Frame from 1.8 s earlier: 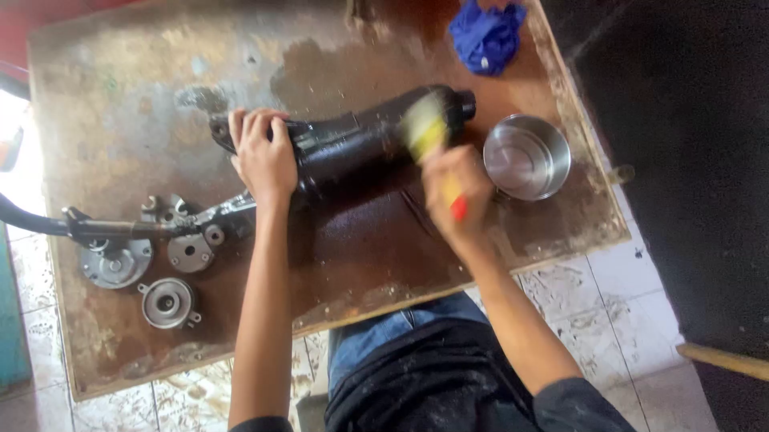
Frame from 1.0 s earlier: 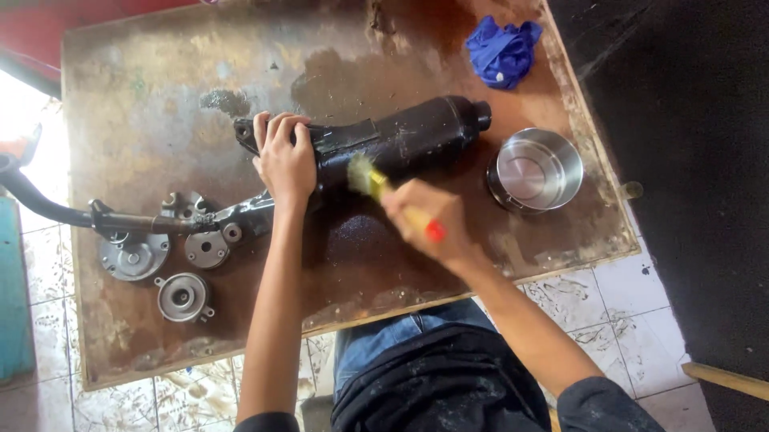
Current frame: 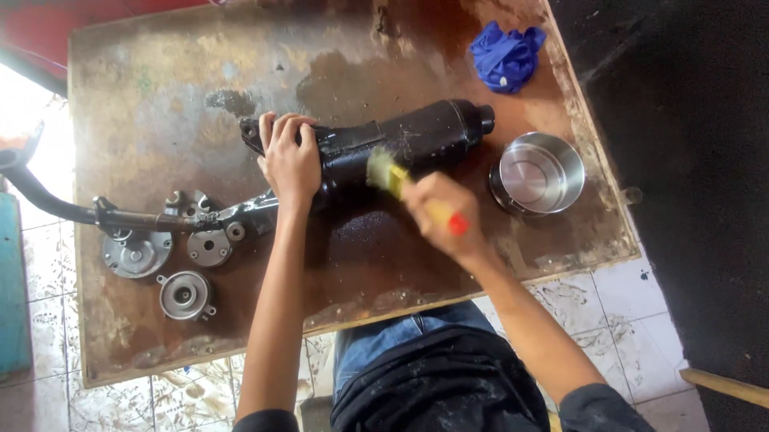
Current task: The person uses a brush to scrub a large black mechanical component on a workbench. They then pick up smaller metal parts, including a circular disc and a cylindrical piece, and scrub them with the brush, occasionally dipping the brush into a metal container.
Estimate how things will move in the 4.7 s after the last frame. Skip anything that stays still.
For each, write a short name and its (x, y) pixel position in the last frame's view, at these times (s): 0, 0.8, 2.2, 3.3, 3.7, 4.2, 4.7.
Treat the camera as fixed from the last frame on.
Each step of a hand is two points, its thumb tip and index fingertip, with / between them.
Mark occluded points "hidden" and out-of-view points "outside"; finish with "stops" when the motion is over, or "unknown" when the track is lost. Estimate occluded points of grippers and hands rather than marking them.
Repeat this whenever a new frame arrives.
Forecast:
yellow paintbrush with red-tipped handle: (412, 192) (439, 155) (434, 190) (411, 206) (408, 206) (470, 168) (393, 217)
right hand: (415, 189)/(419, 195) (426, 161)/(430, 176) (446, 185)/(449, 192) (416, 204)/(423, 208) (417, 202)/(422, 209) (453, 174)/(455, 185) (401, 212)/(407, 221)

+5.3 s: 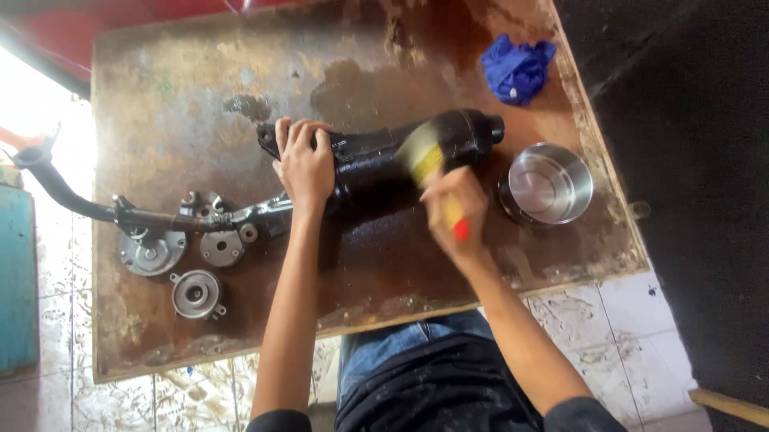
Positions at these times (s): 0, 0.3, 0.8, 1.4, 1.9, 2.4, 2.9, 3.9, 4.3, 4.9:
black motorcycle exhaust muffler: (362, 166) (359, 163) (360, 160) (360, 161) (362, 162) (361, 164) (359, 163) (350, 165) (352, 178) (354, 149)
yellow paintbrush with red-tipped handle: (436, 180) (460, 160) (395, 204) (400, 201) (487, 167) (439, 211) (472, 197) (452, 184) (439, 208) (434, 192)
left hand: (322, 132)/(328, 131) (320, 130)/(325, 127) (321, 130)/(327, 128) (323, 133)/(327, 132) (323, 133)/(328, 130) (323, 132)/(327, 129) (318, 132)/(324, 129) (294, 123)/(255, 123) (290, 127)/(272, 142) (278, 95)/(274, 107)
right hand: (431, 180)/(435, 192) (447, 167)/(450, 179) (400, 194)/(406, 200) (406, 192)/(408, 202) (473, 170)/(476, 179) (448, 206)/(451, 214) (458, 199)/(463, 207) (440, 193)/(442, 200) (439, 202)/(441, 212) (432, 191)/(436, 201)

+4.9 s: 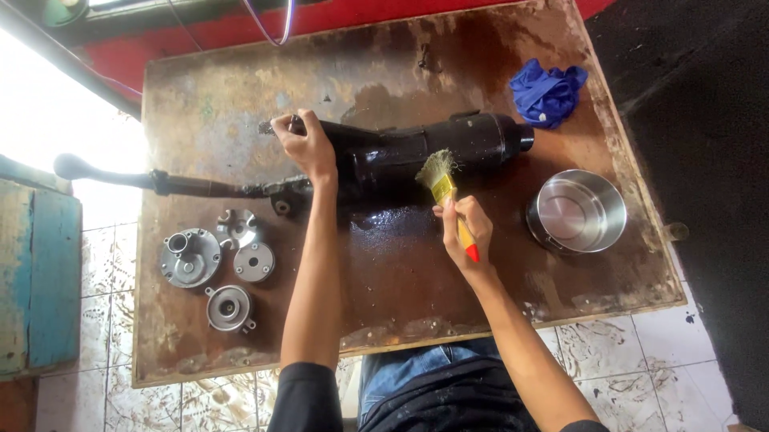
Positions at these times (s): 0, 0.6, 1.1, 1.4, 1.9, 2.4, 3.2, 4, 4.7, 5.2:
black motorcycle exhaust muffler: (373, 161) (376, 174) (375, 180) (379, 178) (372, 179) (367, 170) (376, 172) (372, 171) stops
yellow paintbrush with red-tipped handle: (449, 204) (464, 221) (476, 179) (467, 186) (481, 196) (579, 219) (426, 196) (502, 173) (456, 188) (407, 215)
left hand: (302, 109)/(298, 120) (306, 155)/(308, 164) (303, 177)/(311, 183) (306, 180)/(316, 187) (300, 177)/(308, 177) (300, 167)/(310, 168) (310, 171)/(319, 173) (303, 163)/(319, 170) (304, 145)/(317, 159) (304, 141)/(316, 155)
right hand: (448, 202)/(452, 212) (462, 218)/(466, 228) (474, 177)/(477, 187) (469, 186)/(474, 192) (481, 192)/(486, 201) (585, 205)/(591, 217) (424, 196)/(429, 200) (500, 169)/(500, 182) (452, 185)/(449, 195) (403, 222)/(404, 230)

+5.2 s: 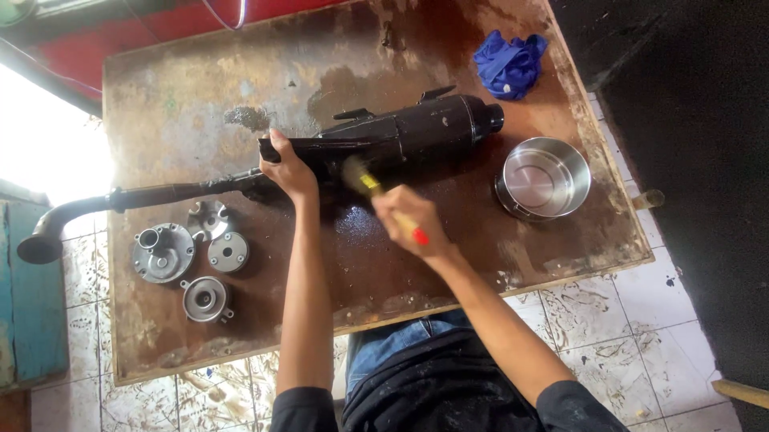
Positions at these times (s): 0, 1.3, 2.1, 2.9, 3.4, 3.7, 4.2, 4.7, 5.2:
black motorcycle exhaust muffler: (346, 152) (349, 163) stops
yellow paintbrush with red-tipped handle: (382, 198) (453, 143) (399, 153) (479, 149) (447, 195) (448, 198) (458, 164) (453, 137) (407, 132)
left hand: (274, 131)/(288, 145) (276, 176)/(295, 177) (280, 191)/(300, 185) (277, 183)/(297, 180) (277, 187)/(297, 185) (276, 188)/(296, 184) (271, 174)/(293, 176) (274, 197)/(291, 191) (275, 200)/(292, 193)
right hand: (379, 206)/(381, 214) (439, 145)/(445, 155) (401, 136)/(409, 149) (466, 157)/(468, 165) (441, 191)/(446, 200) (443, 196)/(448, 205) (467, 154)/(468, 165) (438, 131)/(446, 146) (395, 125)/(405, 135)

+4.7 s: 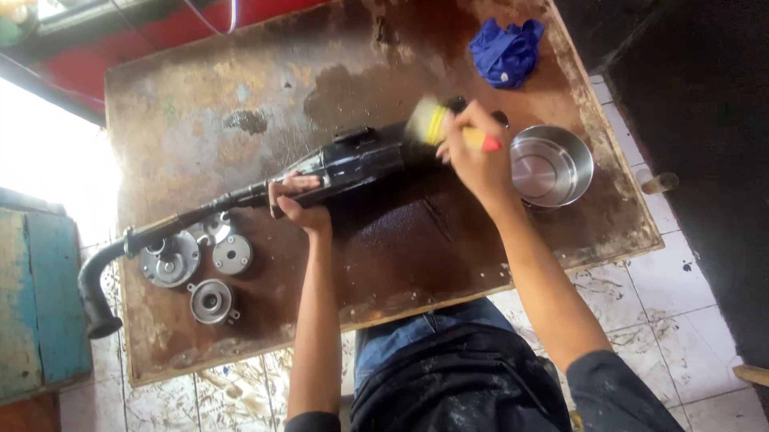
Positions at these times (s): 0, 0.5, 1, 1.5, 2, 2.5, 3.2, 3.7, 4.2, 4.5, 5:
yellow paintbrush with red-tipped handle: (453, 130) (407, 127) (578, 155) (488, 144) (411, 131) (459, 129) (461, 173) (499, 139) (457, 178) (409, 175) (351, 180)
left hand: (278, 199)/(295, 192) (279, 201)/(296, 194) (285, 207)/(299, 193) (290, 211)/(303, 197) (292, 212)/(305, 200) (292, 217)/(307, 200) (288, 210)/(303, 196) (285, 213)/(301, 197) (289, 209)/(303, 198) (292, 208)/(303, 196) (296, 207)/(305, 196)
right hand: (437, 125)/(446, 139) (394, 120)/(405, 131) (581, 140)/(582, 155) (494, 132)/(499, 144) (415, 116)/(418, 130) (458, 120)/(459, 134) (469, 164)/(470, 173) (491, 135)/(491, 147) (446, 176)/(453, 186) (406, 171)/(415, 184) (347, 176)/(358, 185)

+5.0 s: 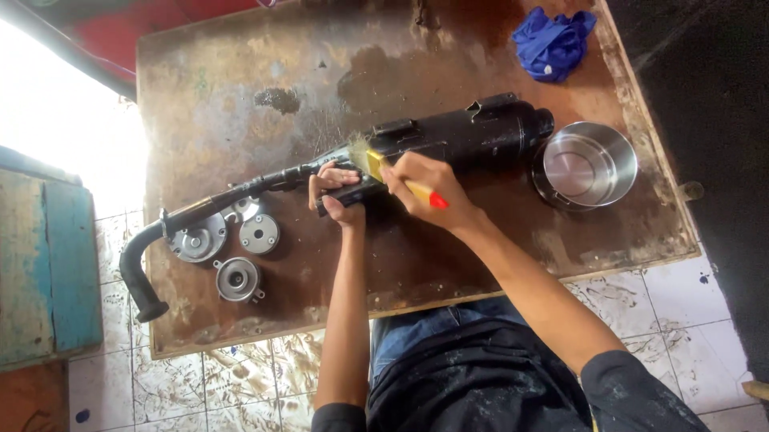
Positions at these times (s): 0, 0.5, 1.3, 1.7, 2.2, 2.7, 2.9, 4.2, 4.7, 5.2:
yellow paintbrush with red-tipped handle: (392, 174) (368, 163) (507, 147) (500, 178) (543, 135) (610, 170) (612, 168) (540, 127) (503, 173) (488, 173)
left hand: (328, 197)/(335, 186) (328, 200)/(336, 188) (322, 196)/(333, 185) (322, 193)/(333, 184) (314, 199)/(324, 188) (307, 197)/(320, 182) (306, 199)/(319, 181) (315, 197)/(325, 186) stops
right hand: (388, 170)/(398, 180) (366, 155)/(375, 162) (505, 147)/(504, 160) (515, 166)/(519, 175) (536, 137)/(536, 153) (616, 152)/(619, 168) (609, 153)/(611, 169) (525, 127)/(527, 142) (493, 170)/(501, 183) (498, 158)/(505, 173)

